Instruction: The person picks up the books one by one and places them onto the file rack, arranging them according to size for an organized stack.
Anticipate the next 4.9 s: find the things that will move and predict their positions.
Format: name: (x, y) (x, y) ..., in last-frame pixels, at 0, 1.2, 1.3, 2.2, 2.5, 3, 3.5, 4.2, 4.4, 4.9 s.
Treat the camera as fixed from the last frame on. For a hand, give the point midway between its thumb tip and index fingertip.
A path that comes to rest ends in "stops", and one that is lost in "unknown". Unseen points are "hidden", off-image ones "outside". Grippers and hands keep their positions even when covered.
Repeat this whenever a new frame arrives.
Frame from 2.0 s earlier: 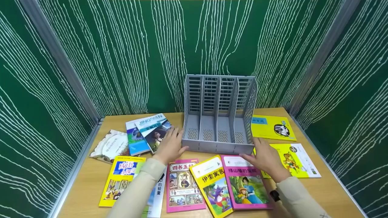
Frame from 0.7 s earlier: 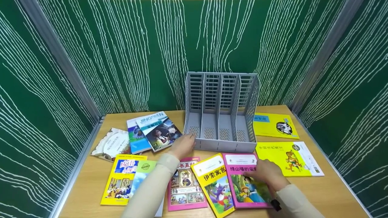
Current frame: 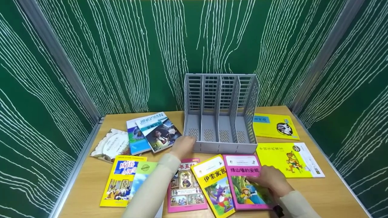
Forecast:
magenta Anne of Green Gables book: (247, 181) (242, 179) (241, 178) (233, 175) (229, 168) (223, 157) (214, 155) (207, 148) (202, 140) (186, 113)
left hand: (199, 142) (199, 145) (199, 145) (203, 138) (205, 136) (207, 134) (208, 136) (203, 136) (197, 128) (180, 108)
right hand: (256, 173) (256, 175) (258, 173) (249, 163) (245, 158) (240, 149) (231, 147) (226, 142) (229, 138) (237, 137)

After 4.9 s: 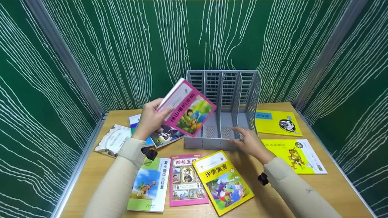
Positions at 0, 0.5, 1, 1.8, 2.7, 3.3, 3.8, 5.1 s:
magenta Anne of Green Gables book: (187, 109) (181, 100) (185, 104) (191, 111) (190, 111) (190, 110) (190, 110) (189, 107)
left hand: (181, 104) (176, 101) (183, 106) (193, 109) (193, 107) (195, 106) (192, 111) (200, 137)
right hand: (238, 133) (241, 137) (241, 140) (242, 141) (242, 141) (241, 140) (243, 138) (232, 171)

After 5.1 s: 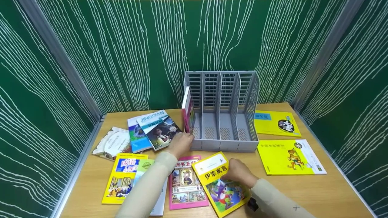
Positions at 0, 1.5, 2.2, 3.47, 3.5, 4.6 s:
yellow Aesop's Fables book: (221, 183) (222, 175) (225, 153) (214, 141) (213, 139) (185, 96)
left hand: (199, 139) (198, 138) (209, 129) (210, 128) (209, 127) (181, 94)
right hand: (231, 173) (232, 157) (238, 136) (230, 129) (231, 128) (238, 135)

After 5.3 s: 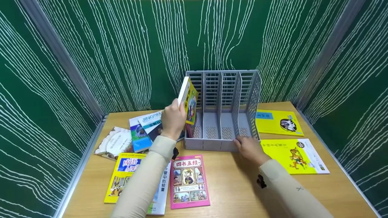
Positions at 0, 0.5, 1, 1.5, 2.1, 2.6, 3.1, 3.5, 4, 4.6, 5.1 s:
magenta Anne of Green Gables book: (190, 126) (190, 126) (190, 126) (189, 99) (188, 101) (186, 110) stops
yellow Aesop's Fables book: (189, 101) (195, 111) (198, 112) (196, 110) (193, 112) stops
left hand: (190, 102) (198, 112) (200, 111) (200, 104) (198, 103) (200, 106) (195, 109) (190, 114) (189, 125) (189, 138) (191, 148)

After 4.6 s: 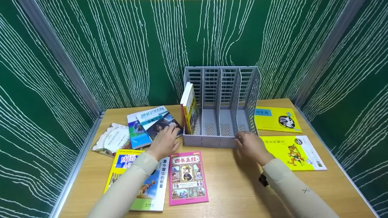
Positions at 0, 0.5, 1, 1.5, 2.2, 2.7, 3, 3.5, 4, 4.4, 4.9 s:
pink Four Books and Five Classics comic book: (187, 177) (187, 177) (187, 177) (187, 178) (192, 178) (191, 178) (189, 173) (191, 160) (199, 132) (205, 119) (209, 120)
left hand: (188, 134) (189, 145) (191, 162) (191, 164) (198, 153) (194, 157) (193, 154) (190, 140) (191, 123) (195, 118) (202, 120)
right hand: (243, 137) (243, 137) (243, 137) (243, 137) (243, 136) (243, 136) (242, 136) (240, 127) (226, 127) (218, 131) (221, 130)

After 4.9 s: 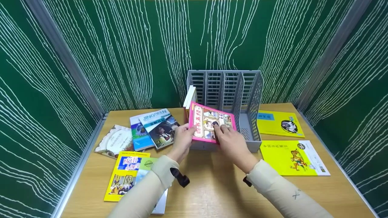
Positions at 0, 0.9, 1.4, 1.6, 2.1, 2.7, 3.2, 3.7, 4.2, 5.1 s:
pink Four Books and Five Classics comic book: (212, 124) (209, 111) (224, 103) (224, 107) (221, 110) (214, 112) (208, 113) stops
left hand: (205, 123) (205, 116) (201, 128) (200, 134) (200, 140) (199, 142) (199, 142) (199, 142) (192, 135) (169, 164)
right hand: (223, 133) (229, 121) (230, 116) (230, 116) (226, 118) (220, 120) (214, 124) (212, 125) (216, 126) (229, 136)

